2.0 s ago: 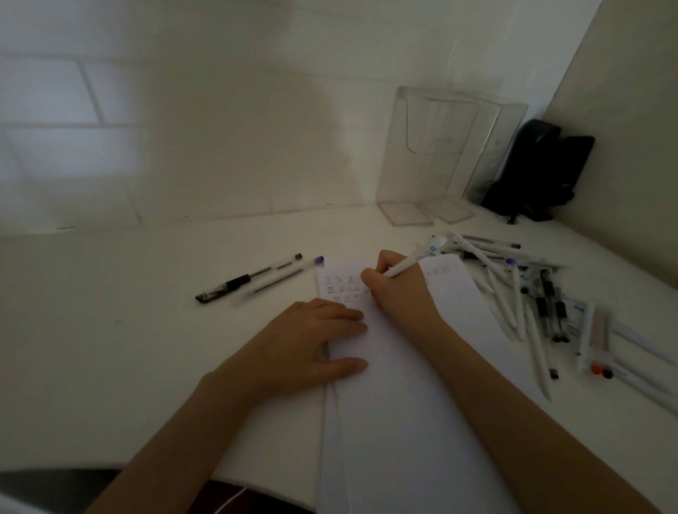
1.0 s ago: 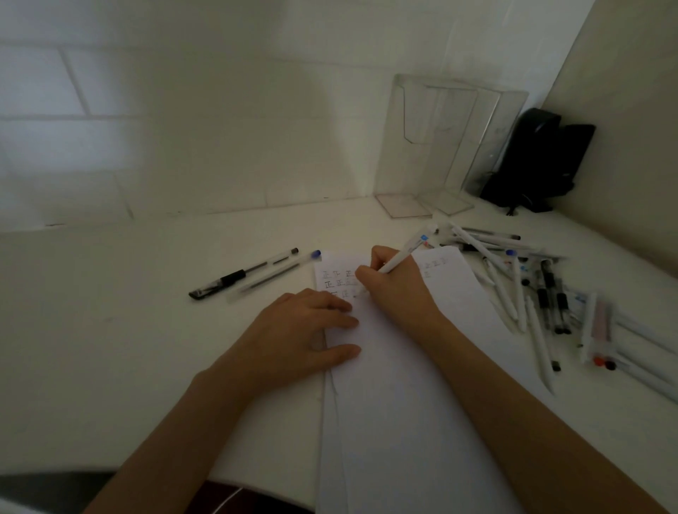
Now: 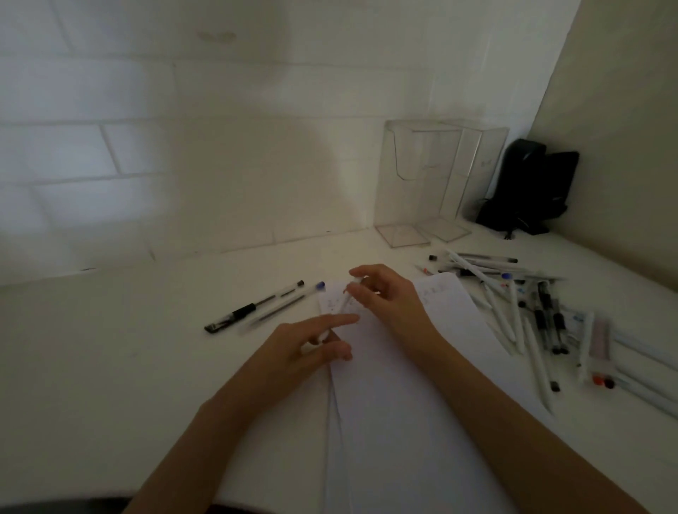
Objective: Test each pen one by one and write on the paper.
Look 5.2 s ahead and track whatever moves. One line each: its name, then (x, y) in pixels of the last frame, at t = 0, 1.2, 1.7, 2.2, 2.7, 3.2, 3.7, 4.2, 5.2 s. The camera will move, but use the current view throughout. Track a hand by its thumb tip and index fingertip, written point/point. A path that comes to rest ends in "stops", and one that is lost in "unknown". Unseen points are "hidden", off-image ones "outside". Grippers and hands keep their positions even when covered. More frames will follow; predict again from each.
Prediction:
white pen with blue label: (345, 307) (262, 303) stops
white pen with orange label: hidden hidden (498, 292) (397, 317) (434, 320) (383, 286) (409, 281) (403, 294) (402, 293)
left hand: (354, 340)/(363, 318) (334, 325)/(340, 316) (356, 360)/(363, 338) (347, 344)/(347, 336) (338, 346)/(350, 340) (338, 345)/(352, 342) (337, 348)/(351, 343) (356, 372)/(370, 344) (356, 373)/(368, 340)
right hand: (349, 284)/(348, 273) (401, 264)/(394, 258) (491, 284)/(495, 283) (419, 311)/(416, 293) (362, 284)/(356, 276) (358, 280)/(370, 263) (376, 272)/(382, 284) (367, 292)/(383, 306) (371, 295)/(383, 304)

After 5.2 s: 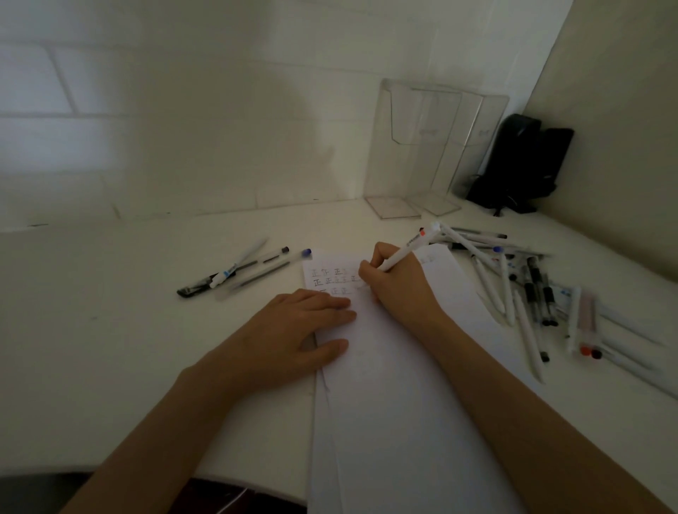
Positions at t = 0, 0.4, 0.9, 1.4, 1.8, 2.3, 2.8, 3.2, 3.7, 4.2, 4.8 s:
white pen with blue label: (237, 264) (237, 264) (237, 264) (237, 264) (237, 264) (237, 264) (238, 223) (209, 227) stops
white pen with orange label: (400, 254) (401, 254) (417, 257) (348, 302) (347, 297) (261, 255) (249, 235) (245, 250) stops
white retractable pen: hidden hidden hidden hidden hidden hidden hidden hidden (510, 258) (445, 276) (473, 260)
capped black gel pen: (232, 272) (232, 272) (232, 272) (232, 272) (232, 272) (232, 272) (239, 239) (216, 250) stops
clear pen with blue end: (265, 273) (265, 273) (265, 273) (265, 273) (265, 273) (265, 273) (262, 237) (281, 256) stops
left hand: (346, 340)/(358, 309) (346, 341)/(359, 310) (353, 345)/(359, 312) (353, 352)/(362, 304) (350, 339)/(355, 305) (242, 276)/(245, 259) (231, 253)/(217, 227) (372, 315)/(357, 293) (378, 315)/(358, 297) (357, 302)/(350, 309) (358, 309)/(352, 310)
right hand: (362, 263)/(374, 272) (357, 267)/(372, 277) (371, 243)/(382, 253) (345, 262)/(341, 253) (343, 263)/(337, 247) (356, 249)/(356, 210) (351, 251)/(349, 216) (459, 261)/(452, 258) (521, 270)/(522, 279) (424, 263)/(451, 293) (460, 234)/(437, 229)

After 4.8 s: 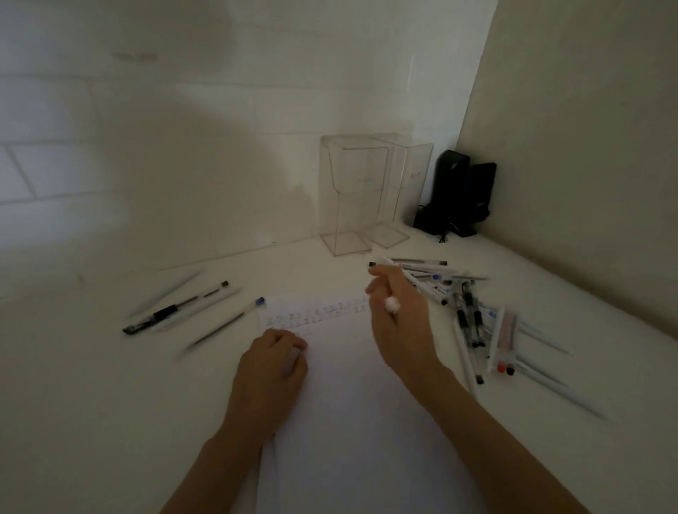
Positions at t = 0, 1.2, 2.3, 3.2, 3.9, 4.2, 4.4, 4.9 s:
white retractable pen: (391, 304) (318, 292) (331, 291) (286, 339) (218, 310) (227, 307) (219, 310) hidden
white pen with black label: (420, 284) (420, 284) (420, 284) (420, 284) (420, 284) (412, 280) (409, 282) (406, 253)
clear pen with blue end: (221, 327) (221, 327) (221, 327) (221, 327) (221, 327) (218, 327) (213, 323) (253, 307)
left hand: (301, 353)/(302, 350) (304, 358)/(322, 350) (332, 364)/(327, 339) (326, 358)/(328, 343) (304, 342)/(297, 327) (297, 342)/(277, 314) (276, 337)/(263, 317) (283, 338)/(261, 311)
right hand: (377, 285)/(363, 277) (325, 300)/(341, 304) (323, 282)/(335, 302) (344, 320)/(319, 278) (412, 302)/(429, 300) (432, 305)/(438, 301) (424, 303)/(425, 308) (421, 262)/(418, 259)

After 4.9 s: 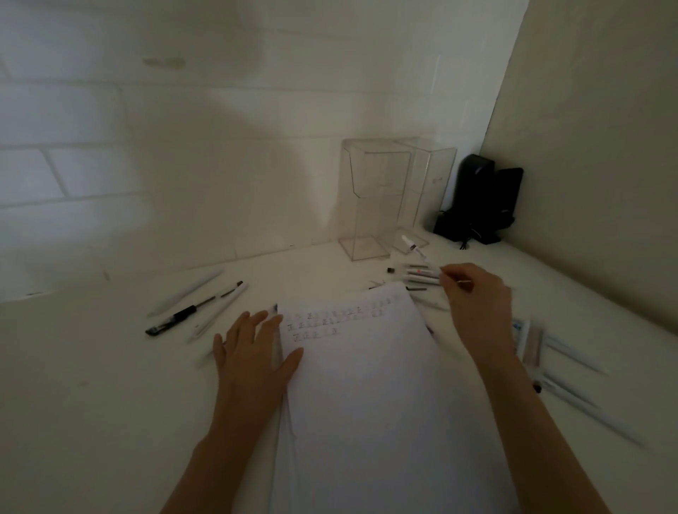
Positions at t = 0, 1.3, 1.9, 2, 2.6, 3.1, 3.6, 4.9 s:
white pen with black label: (428, 261) (346, 330) (375, 303) (371, 309) (372, 297) (370, 299) (374, 296) (324, 348)
clear pen with blue end: (271, 311) (241, 334) stops
left hand: (299, 343)/(279, 315) (310, 356)/(297, 343) (339, 384)/(338, 363) (338, 382)/(343, 358) (338, 382)/(346, 357) (339, 383)/(346, 355) (336, 383)/(347, 352) (346, 393)/(343, 348)
right hand: (444, 270)/(440, 267) (330, 326)/(353, 331) (345, 300)/(355, 307) (340, 304)/(349, 309) (347, 309)/(359, 312) (348, 309)/(362, 313) (345, 311)/(359, 316) (315, 306)/(313, 297)

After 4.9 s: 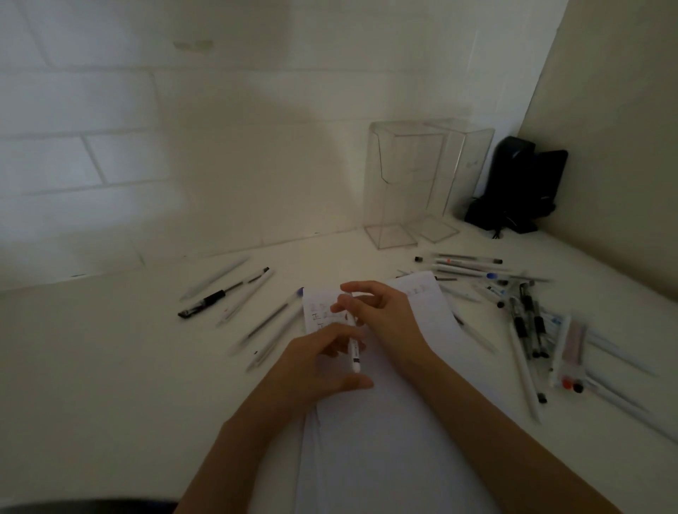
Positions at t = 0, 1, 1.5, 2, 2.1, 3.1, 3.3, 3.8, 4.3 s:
white pen with orange label: (246, 298) (239, 267) (219, 280) stops
white pen with black label: (353, 337) (245, 284) (222, 296) stops
gel pen with black grip: hidden hidden (530, 312) (420, 309) (413, 327) (463, 303) (436, 289) (418, 285) (412, 287)
pen cap with black clip: hidden hidden hidden (377, 300) (371, 320) (349, 326) stops
capped black gel pen: (225, 293) (219, 271) (203, 284) stops
clear pen with blue end: (267, 320) (251, 276) (234, 283) stops
left hand: (374, 383)/(370, 338) (228, 304)/(230, 292) (379, 368)/(362, 328) (383, 320)/(357, 280) (390, 325)/(377, 302) (387, 344)/(369, 318) (387, 356)/(371, 328) stops
right hand: (342, 294)/(340, 285) (360, 283)/(350, 277) (466, 315)/(476, 326) (437, 313)/(439, 315) (422, 326)/(425, 328) (448, 294)/(437, 296) (399, 291)/(404, 293) (385, 297)/(400, 302) (383, 300)/(400, 302)

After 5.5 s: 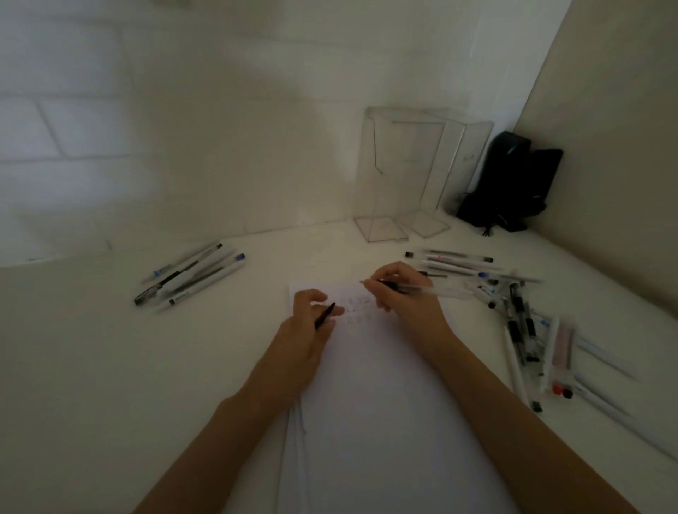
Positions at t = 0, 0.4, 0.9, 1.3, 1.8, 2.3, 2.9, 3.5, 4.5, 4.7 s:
gel pen with black grip: (415, 289) (386, 283) (363, 303) (211, 292) (193, 309) stops
gel pen with black grip: (433, 276) (433, 276) (433, 276) (433, 276) (433, 273) (416, 240) (358, 297) (399, 281) (416, 285) (418, 284)
pen cap with black clip: (324, 315) (318, 313) (325, 323) (253, 325) (170, 327) stops
pen cap with black clip: (396, 271) (396, 271) (396, 271) (396, 271) (396, 271) (376, 221) (319, 310) (313, 314) (329, 325) (329, 325)
left hand: (333, 317)/(332, 299) (338, 315)/(329, 307) (336, 318)/(343, 322) (202, 302)/(196, 290) (351, 349)/(352, 330) (338, 326)/(341, 300) (337, 307)/(334, 302) (356, 332)/(330, 303) (369, 361)/(363, 337) (369, 362)/(364, 335)
right hand: (369, 275)/(371, 284) (369, 262)/(385, 286) (346, 277)/(365, 299) (334, 282)/(331, 290) (460, 279)/(452, 266) (429, 246)/(421, 247) (360, 296)/(362, 293) (392, 274)/(368, 280) (382, 294)/(397, 297) (382, 294)/(397, 297)

